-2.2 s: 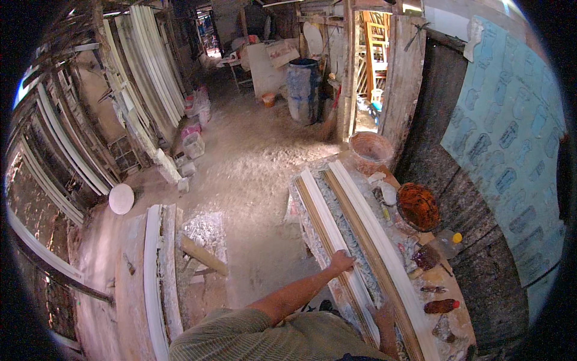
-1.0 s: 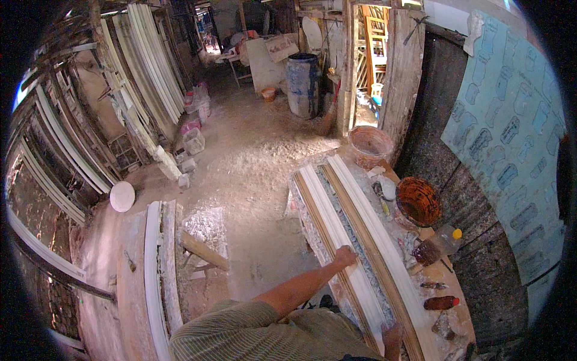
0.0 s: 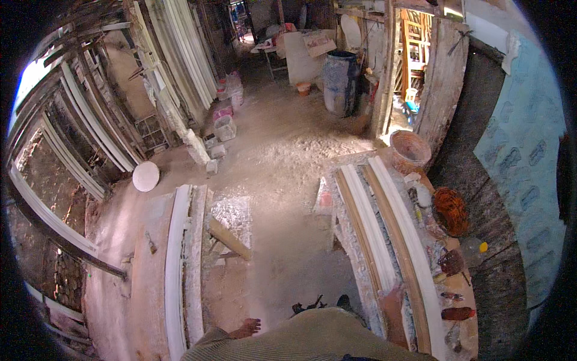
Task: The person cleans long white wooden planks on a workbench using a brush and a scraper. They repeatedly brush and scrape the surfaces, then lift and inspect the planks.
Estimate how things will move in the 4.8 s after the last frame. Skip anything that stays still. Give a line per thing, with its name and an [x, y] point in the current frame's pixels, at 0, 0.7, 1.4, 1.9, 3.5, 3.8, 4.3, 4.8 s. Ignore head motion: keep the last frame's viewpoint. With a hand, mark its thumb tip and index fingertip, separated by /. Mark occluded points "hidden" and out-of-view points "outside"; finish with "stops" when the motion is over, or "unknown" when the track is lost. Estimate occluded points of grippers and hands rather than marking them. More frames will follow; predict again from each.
long white molded plank: [380, 257] [380, 257] [380, 257] [380, 257] [380, 257] [380, 257] [380, 257] [386, 303]
left hand: [261, 319]/[266, 318] [273, 303]/[275, 306] [266, 234]/[267, 236] [256, 251]/[258, 256] [363, 270]/[372, 252] [383, 294]/[384, 273] [399, 325]/[391, 305] [404, 318]/[388, 306]
right hand: [378, 294]/[397, 281] [364, 275]/[376, 261] [346, 198]/[351, 188] [348, 192]/[353, 183] [385, 297]/[405, 291] [401, 358]/[420, 355] outside outside

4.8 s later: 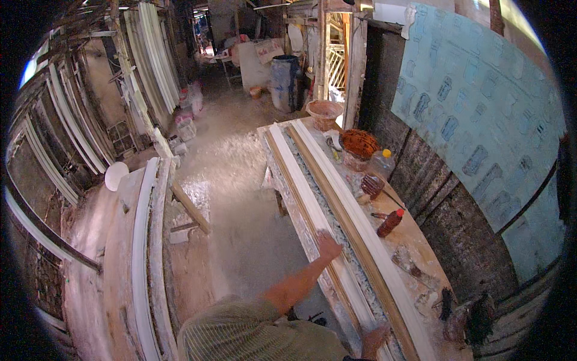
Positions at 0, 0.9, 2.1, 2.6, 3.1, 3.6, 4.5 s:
long white molded plank: [335, 253] [329, 251] [367, 238] [369, 245] [353, 243] [344, 223] [318, 192]
long white molded plank: [374, 244] [374, 244] [374, 244] [373, 246] [357, 244] [348, 224] [321, 192]
left hand: [342, 241]/[322, 227] [336, 246]/[326, 232] [373, 230]/[355, 215] [373, 233]/[355, 214] [354, 236]/[343, 221] [339, 212]/[336, 208] [323, 189]/[317, 176]
right hand: [365, 327]/[387, 322] outside [426, 359]/[429, 359] outside outside [423, 353]/[426, 353] [419, 339]/[423, 338]

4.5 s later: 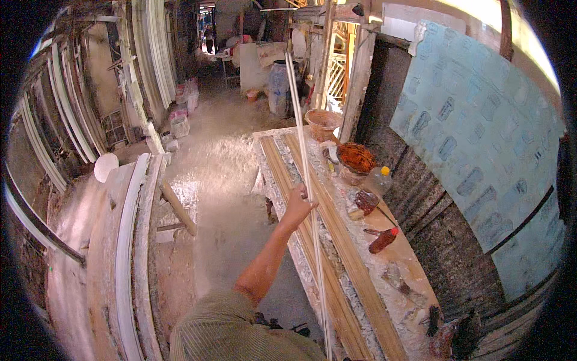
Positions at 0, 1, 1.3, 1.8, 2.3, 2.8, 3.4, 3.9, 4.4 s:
long white molded plank: [311, 206] [221, 118] [182, 100] [129, 84] [119, 104] [130, 107] [140, 98] stops
long white molded plank: [315, 206] [208, 102] [183, 82] [137, 73] [130, 88] [141, 89] [148, 82] stops
left hand: [317, 204]/[312, 189] [203, 100]/[213, 102] [175, 77]/[184, 79] [136, 62]/[143, 61] [132, 74]/[136, 75] [143, 75]/[146, 76] [156, 67]/[157, 68] stops
right hand: [406, 352]/[410, 352] [278, 260]/[283, 260] [245, 215]/[249, 216] [208, 166]/[210, 166] [198, 158]/[201, 159] [202, 156]/[204, 157] [197, 148]/[196, 147] stops

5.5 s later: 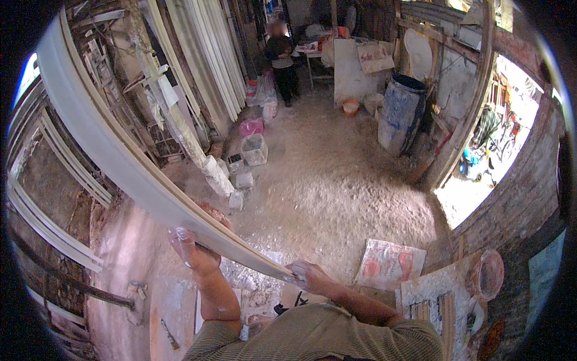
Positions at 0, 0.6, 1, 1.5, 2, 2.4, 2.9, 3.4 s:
long white molded plank: [176, 209] [179, 241] [137, 245] [109, 217] [88, 231] [74, 224] [67, 232] [60, 218]
long white molded plank: [182, 199] [182, 234] [138, 238] [110, 212] [87, 228] [74, 224] [67, 232] [60, 218]
left hand: [177, 226]/[191, 201] [193, 247]/[197, 235] [122, 230]/[129, 217] [93, 184]/[98, 178] [75, 186]/[77, 185] [67, 198]/[66, 198] [61, 219]/[59, 223] [55, 207]/[52, 212]
right hand: [288, 280]/[286, 270] [295, 283]/[292, 277] [268, 266]/[262, 258] [227, 222]/[222, 219] [187, 211]/[185, 210] [145, 211]/[144, 213] [119, 218]/[120, 219] [99, 210]/[100, 210]

